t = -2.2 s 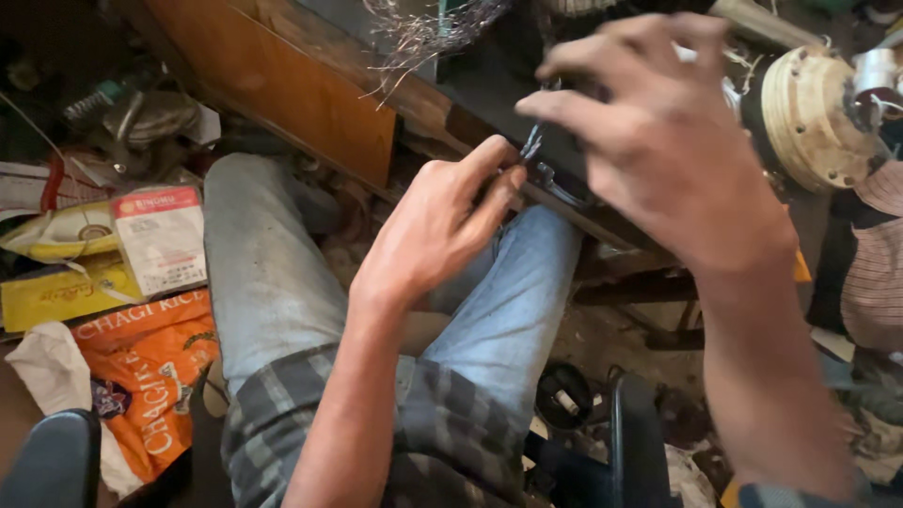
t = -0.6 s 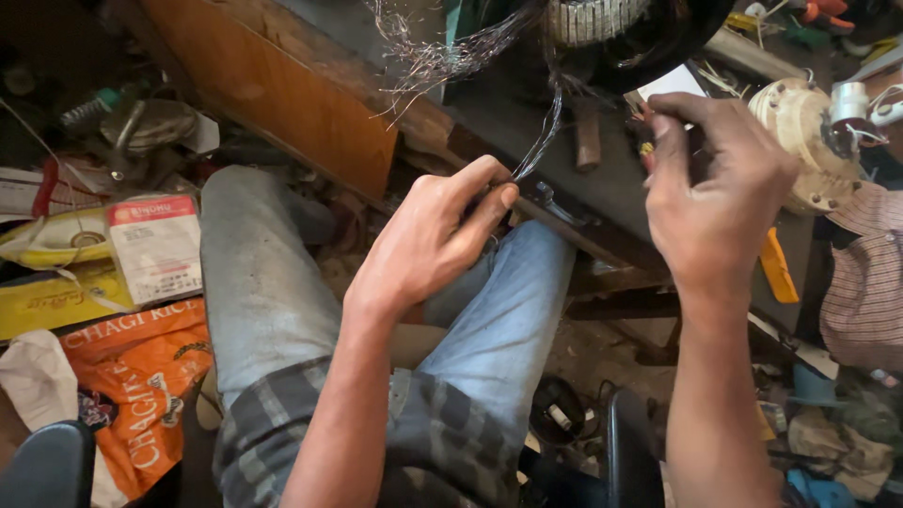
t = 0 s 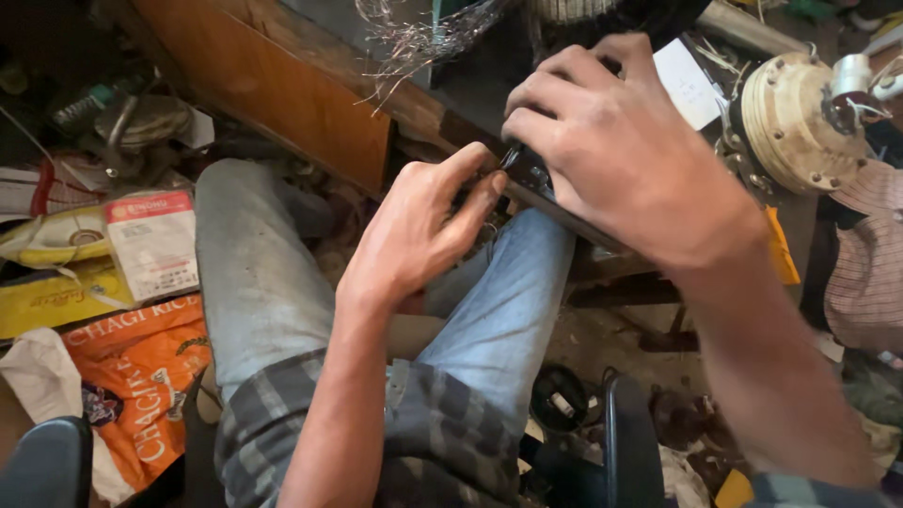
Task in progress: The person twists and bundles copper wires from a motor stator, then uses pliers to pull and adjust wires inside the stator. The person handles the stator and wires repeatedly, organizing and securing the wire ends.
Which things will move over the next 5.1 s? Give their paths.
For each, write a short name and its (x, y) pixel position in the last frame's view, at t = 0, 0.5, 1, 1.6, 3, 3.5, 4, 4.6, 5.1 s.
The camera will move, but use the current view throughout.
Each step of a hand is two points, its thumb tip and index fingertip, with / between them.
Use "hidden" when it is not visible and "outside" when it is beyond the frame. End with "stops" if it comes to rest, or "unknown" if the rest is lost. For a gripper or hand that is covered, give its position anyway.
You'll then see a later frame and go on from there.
twisted copper wire bundle: (511, 155) (537, 126) (538, 121) (547, 136) (565, 144) (567, 134) (569, 135) (579, 139) (579, 139)
left hand: (501, 181)/(482, 177) (502, 184)/(491, 186) (498, 180)/(488, 185) (506, 191)/(526, 192) (533, 189)/(564, 196) (542, 176)/(568, 179) (552, 188)/(558, 199) (564, 186)/(580, 201) (558, 191)/(566, 219)
right hand: (555, 152)/(515, 124) (589, 128)/(594, 110) (646, 107)/(675, 94) (554, 179)/(544, 165) (657, 165)/(681, 160) (550, 243)/(577, 218) (628, 202)/(637, 201) (645, 157)/(658, 161) (576, 245)/(599, 223)

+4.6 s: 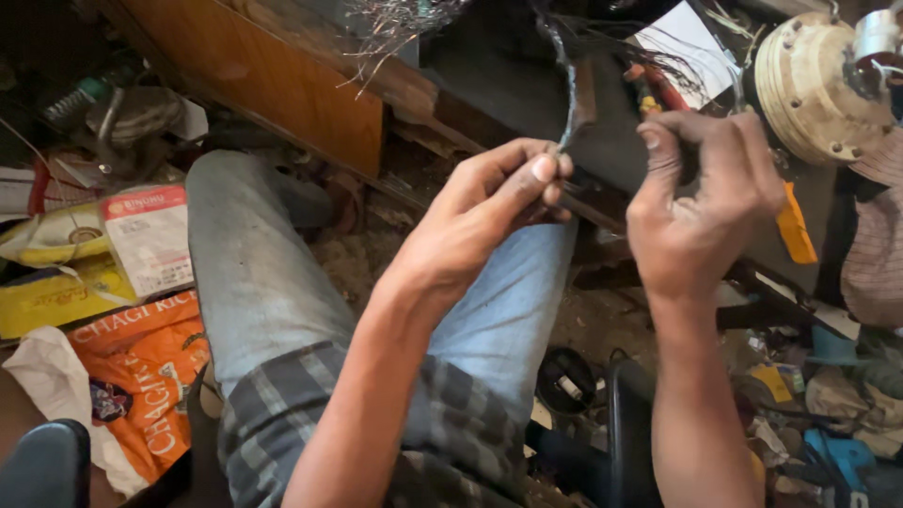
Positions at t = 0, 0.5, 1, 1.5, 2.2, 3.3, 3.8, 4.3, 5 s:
left hand: (556, 153)/(575, 170) (550, 158)/(559, 190) (548, 158)/(551, 194) (546, 165)/(554, 195) (546, 166)/(554, 195) stops
right hand: (645, 119)/(659, 123) (571, 217)/(594, 193) (587, 171)/(604, 177) (683, 139)/(687, 140) (580, 170)/(600, 170) (555, 223)/(591, 194) (607, 185)/(619, 178) (647, 186)/(680, 160) (614, 188)/(654, 181)

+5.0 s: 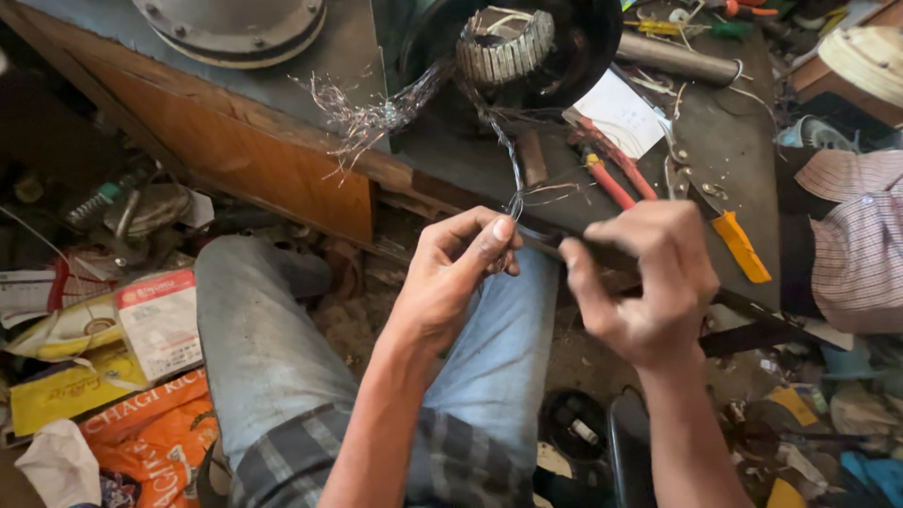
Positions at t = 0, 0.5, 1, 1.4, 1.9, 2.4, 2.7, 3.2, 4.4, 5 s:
left hand: (507, 226)/(518, 246) (513, 225)/(525, 236) (516, 227)/(524, 235) (522, 230)/(527, 241) (511, 222)/(519, 238) (509, 223)/(520, 233) (512, 226)/(520, 235) (497, 222)/(510, 235) (504, 225)/(511, 232) (495, 236)/(498, 237)
right hand: (560, 236)/(590, 227) (511, 274)/(533, 245) (551, 251)/(550, 241) (564, 231)/(569, 231) (556, 252)/(572, 239) (539, 264)/(562, 241) (544, 242)/(554, 230) (572, 206)/(585, 206) (550, 185)/(567, 195) (509, 225)/(538, 215)

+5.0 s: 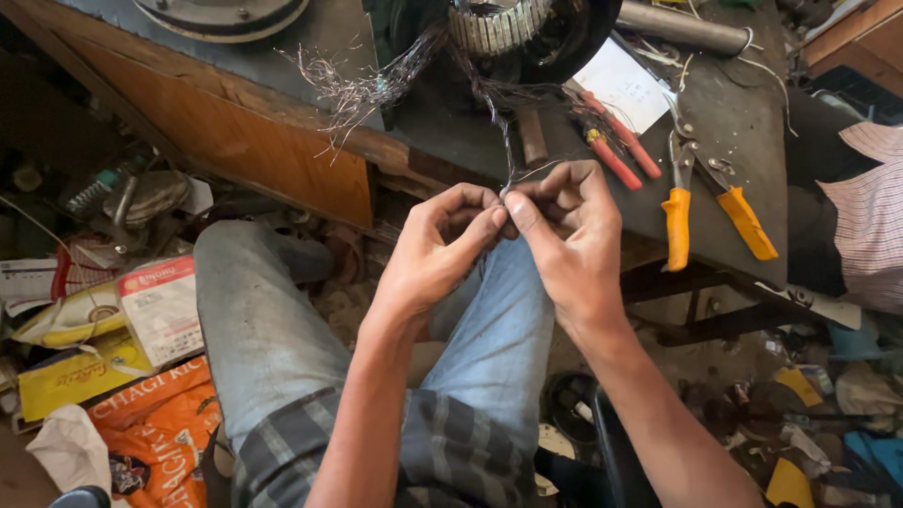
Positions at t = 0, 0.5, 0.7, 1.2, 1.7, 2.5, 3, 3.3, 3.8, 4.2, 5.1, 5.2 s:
left hand: (503, 210)/(506, 212) (506, 212)/(500, 213) (504, 213)/(498, 219) (494, 209)/(491, 216) (495, 204)/(496, 208) (492, 201)/(487, 206) (489, 198)/(487, 202) (487, 199)/(485, 201) (485, 198)/(481, 202) (492, 204)/(490, 205) (494, 202)/(489, 195) (493, 202)/(489, 194)
right hand: (517, 199)/(547, 188) (520, 203)/(555, 180) (525, 196)/(557, 178) (555, 181)/(586, 170) (594, 218)/(591, 200) (525, 187)/(509, 193) (527, 195)/(506, 199) (506, 210)/(499, 208) (526, 201)/(515, 196) (541, 190)/(527, 194) (519, 202)/(503, 196) (518, 201)/(503, 194)

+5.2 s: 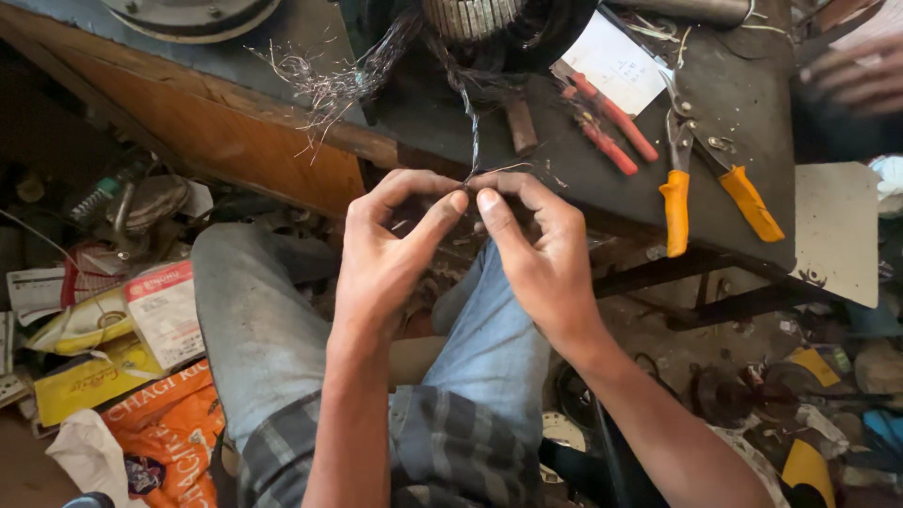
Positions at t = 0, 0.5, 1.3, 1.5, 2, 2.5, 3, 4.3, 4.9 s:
left hand: (460, 199)/(457, 191) (460, 205)/(455, 201) (457, 204)/(454, 203) (461, 206)/(458, 205) (453, 198)/(449, 202) (465, 191)/(467, 197) (474, 198)/(472, 195) (463, 224)/(464, 177) (456, 203)/(455, 196)
right hand: (486, 197)/(473, 191) (479, 193)/(463, 189) (484, 192)/(471, 189) (483, 188)/(473, 190) (502, 181)/(493, 185) (495, 187)/(485, 191) (510, 172)/(507, 181) (491, 220)/(485, 195) (476, 220)/(483, 210)

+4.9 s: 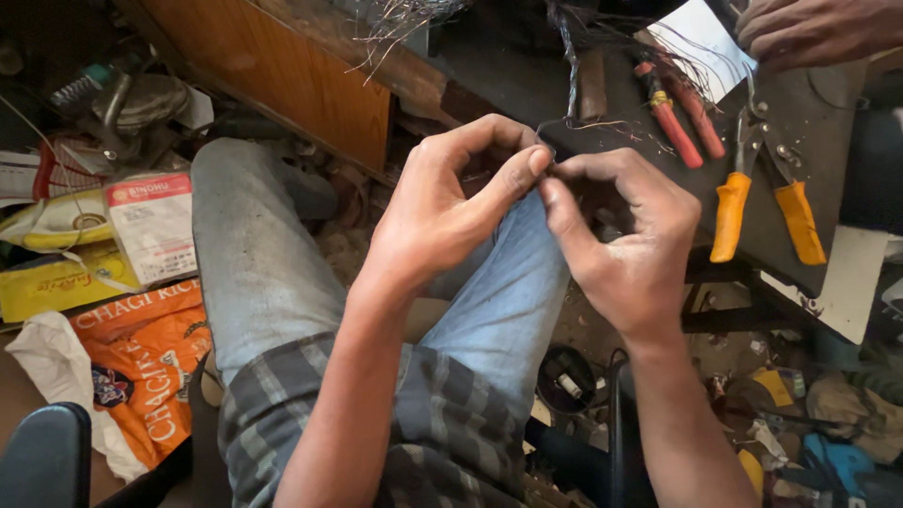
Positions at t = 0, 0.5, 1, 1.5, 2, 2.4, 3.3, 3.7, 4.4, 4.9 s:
twisted copper wire bundle: (573, 90) (571, 91) (571, 91) (576, 89) (595, 58) (651, 38) (599, 61) (598, 53) outside outside
frayed copper wire bundle: (406, 17) (406, 17) (406, 17) (406, 17) (406, 17) (406, 17) (406, 17) (406, 17) (406, 17) (487, 5)
left hand: (544, 160)/(538, 153) (545, 167)/(533, 155) (529, 174)/(520, 167) (501, 102)/(577, 106) (580, 170)/(575, 170) (575, 177)/(558, 171) (563, 23)/(577, 49) (562, 31)/(576, 42) (543, 42)/(523, 31) (504, 3)/(481, 18)
right hand: (555, 184)/(565, 175) (587, 171)/(581, 170) (640, 163)/(638, 168) (699, 164)/(698, 169) (596, 113)/(678, 24) (595, 82)/(610, 67) (590, 114)/(551, 140) (580, 126)/(582, 132) outside outside

